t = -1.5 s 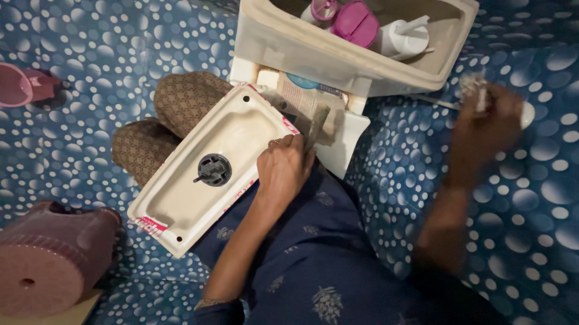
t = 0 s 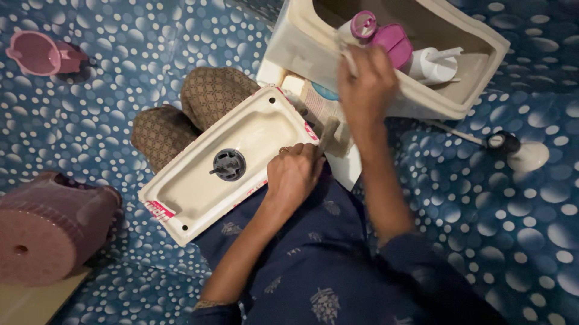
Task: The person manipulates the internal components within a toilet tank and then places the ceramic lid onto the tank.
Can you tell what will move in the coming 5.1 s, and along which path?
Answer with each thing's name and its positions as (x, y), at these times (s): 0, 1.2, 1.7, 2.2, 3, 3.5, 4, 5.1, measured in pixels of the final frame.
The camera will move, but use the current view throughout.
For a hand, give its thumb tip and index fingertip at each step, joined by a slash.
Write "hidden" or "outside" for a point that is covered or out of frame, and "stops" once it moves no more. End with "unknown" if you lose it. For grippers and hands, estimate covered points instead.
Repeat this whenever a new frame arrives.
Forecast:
crumpled white paper wad: (346, 51) (394, 148) (363, 120) (373, 121) (336, 109) (349, 115) (357, 125) (354, 132)
folded brown paper piece: (327, 135) (372, 161) hidden hidden hidden hidden hidden hidden
left hand: (321, 160)/(310, 154) (376, 176)/(363, 161) (352, 150)/(351, 126) (348, 137)/(344, 116) (343, 147)/(347, 128) (341, 147)/(338, 132) (341, 121)/(339, 98) (340, 122)/(338, 109)
right hand: (343, 60)/(350, 47) (402, 152)/(397, 139) (363, 123)/(366, 112) (374, 131)/(378, 124) (337, 117)/(339, 104) (350, 119)/(353, 109) (360, 124)/(357, 108) (361, 131)/(356, 117)

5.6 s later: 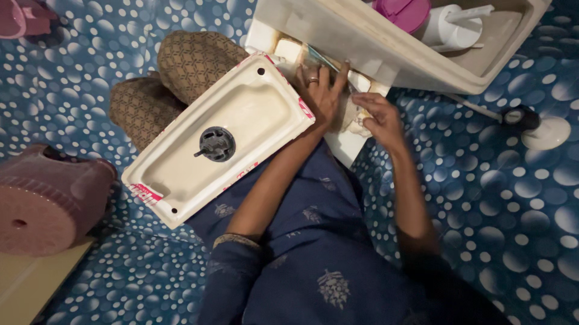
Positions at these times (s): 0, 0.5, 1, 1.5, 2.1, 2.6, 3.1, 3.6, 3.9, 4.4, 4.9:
crumpled white paper wad: (363, 119) (383, 121) (365, 123) (358, 123) (375, 114) (377, 125) hidden hidden hidden hidden hidden
folded brown paper piece: hidden hidden hidden hidden (356, 106) (356, 112) (348, 102) (343, 97) (346, 96) (319, 58) (289, 41)
newspaper sheet with blue print: (329, 79) (334, 85) (342, 87) (346, 99) (340, 97) (360, 134) (348, 143) (348, 139) stops
left hand: (336, 88)/(344, 61) (346, 106)/(350, 96) (348, 97)/(354, 82) (343, 113)/(332, 66) (361, 124)/(334, 74) (361, 128)/(349, 89) (355, 114)/(340, 89) (348, 105)/(337, 90) (346, 104)/(338, 92) (327, 91)/(317, 76) (325, 98)/(310, 79)
right hand: (368, 123)/(355, 100) (387, 123)/(382, 104) (367, 130)/(365, 103) (360, 132)/(357, 109) (369, 118)/(367, 101) (374, 134)/(374, 120) (346, 132)/(352, 112) (361, 123)/(362, 120) (362, 117)/(364, 98) (326, 79)/(328, 69) (305, 61)/(297, 50)

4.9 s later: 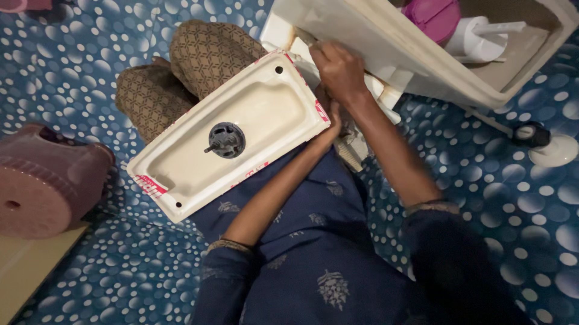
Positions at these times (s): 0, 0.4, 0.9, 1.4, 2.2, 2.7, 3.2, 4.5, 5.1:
folded brown paper piece: (308, 40) (328, 51) (319, 47) (304, 38) (300, 51) (333, 58) (345, 71) (336, 61) (335, 62)
left hand: (336, 100)/(322, 80) (340, 101)/(335, 89) (340, 96)/(334, 85) (345, 106)/(328, 85) (344, 105)/(327, 83) (343, 105)/(336, 81) (345, 104)/(338, 82) (336, 106)/(331, 82) (338, 105)/(328, 78)
right hand: (322, 61)/(316, 50) (336, 70)/(334, 60) (327, 56)/(328, 52) (320, 56)/(314, 50) (309, 51)/(302, 45) (334, 68)/(340, 52) (352, 86)/(360, 73) (343, 75)/(342, 68) (336, 81)/(335, 64)

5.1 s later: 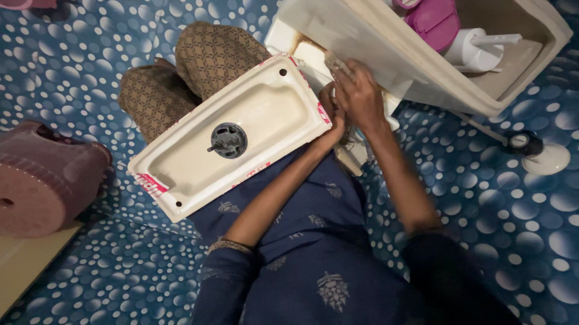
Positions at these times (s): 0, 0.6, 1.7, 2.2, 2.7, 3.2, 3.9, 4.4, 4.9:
folded brown paper piece: (337, 66) (340, 67) (347, 74) (341, 72) (341, 68) (358, 100) (369, 115) (379, 120) (377, 125)
left hand: (339, 109)/(330, 82) (338, 112)/(329, 81) (337, 113)/(330, 84) (335, 115)/(329, 83) (338, 110)/(329, 83) (345, 98)/(350, 93) (355, 118)/(363, 112) (367, 129)/(372, 116) (367, 135)/(365, 131)
right hand: (339, 85)/(338, 68) (342, 90)/(341, 72) (348, 91)/(357, 75) (350, 78)/(352, 79) (345, 77)/(349, 69) (361, 123)/(363, 120) (371, 127)/(372, 119) (383, 124)/(390, 117) (380, 130)/(385, 124)

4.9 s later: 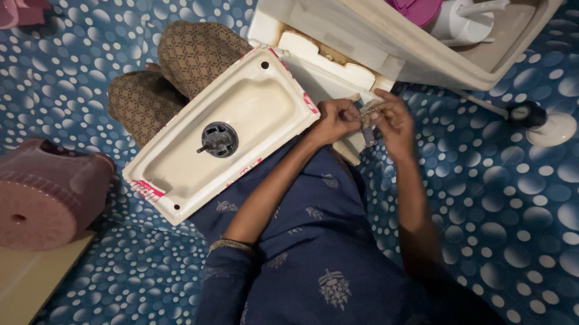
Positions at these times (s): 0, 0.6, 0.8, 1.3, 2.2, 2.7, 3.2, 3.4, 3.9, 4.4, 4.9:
folded brown paper piece: (370, 111) (366, 107) (364, 95) (358, 102) (379, 85) (377, 84) (377, 90) (377, 93) (374, 88) (400, 103) (395, 95)
left hand: (360, 123)/(358, 118) (356, 111)/(355, 95) (355, 104)/(359, 92) (352, 104)/(353, 96) (344, 113)/(353, 98) stops
right hand: (374, 116)/(378, 109) (374, 109)/(384, 91) (365, 112)/(365, 102) (369, 110)/(364, 106) (380, 85)/(386, 83) (374, 83)/(378, 82) (374, 91)/(374, 89) (380, 94)/(382, 92) (383, 94)/(380, 87) (404, 107)/(398, 100) (408, 100)/(404, 88)

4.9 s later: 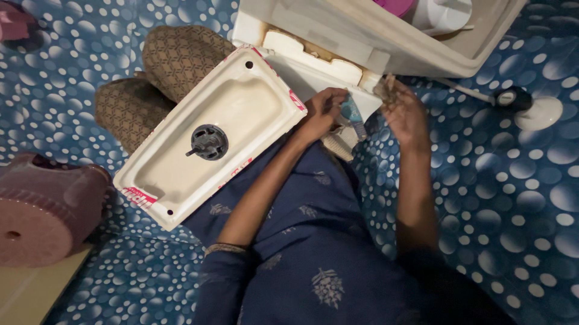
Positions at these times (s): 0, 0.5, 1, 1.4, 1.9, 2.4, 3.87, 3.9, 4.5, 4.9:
folded brown paper piece: (385, 89) (360, 82) (359, 83) (344, 70) (288, 46) (264, 35) (252, 32) (246, 33) (315, 60) (338, 62)
left hand: (337, 107)/(344, 93) (337, 107)/(345, 91) (338, 103)/(343, 84) (331, 100)/(325, 68) (313, 89)/(293, 68) (318, 93)/(299, 79) (319, 92)/(306, 78) (319, 91)/(306, 77) (322, 96)/(306, 69) (322, 94)/(302, 65)
right hand: (399, 93)/(395, 81) (364, 89)/(362, 76) (361, 92)/(357, 80) (346, 77)/(350, 65) (300, 55)/(295, 45) (279, 45)/(275, 36) (268, 43)/(262, 35) (268, 43)/(261, 35) (326, 70)/(325, 51) (347, 71)/(341, 68)

